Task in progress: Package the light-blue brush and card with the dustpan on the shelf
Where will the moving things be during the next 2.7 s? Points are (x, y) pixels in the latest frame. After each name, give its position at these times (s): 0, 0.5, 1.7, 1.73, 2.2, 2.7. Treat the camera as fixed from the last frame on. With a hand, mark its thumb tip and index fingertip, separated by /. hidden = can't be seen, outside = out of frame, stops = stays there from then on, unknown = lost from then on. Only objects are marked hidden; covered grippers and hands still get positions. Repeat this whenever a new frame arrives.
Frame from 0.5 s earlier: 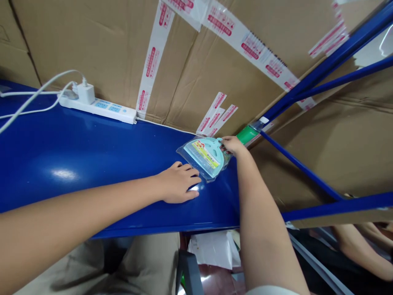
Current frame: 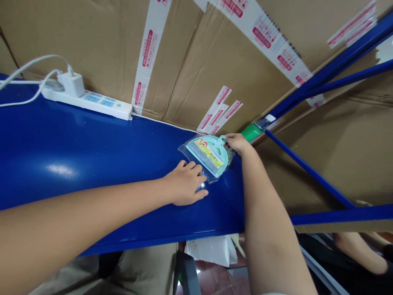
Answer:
light-blue dustpan set in clear bag: (208, 154) (218, 154) stops
left hand: (208, 192)/(201, 182) (207, 190)/(200, 185) outside outside outside outside
right hand: (222, 141)/(217, 141) (235, 137)/(233, 134) (154, 142)/(153, 145) (150, 141)/(149, 145) (149, 152)/(145, 155) (150, 151)/(147, 155)

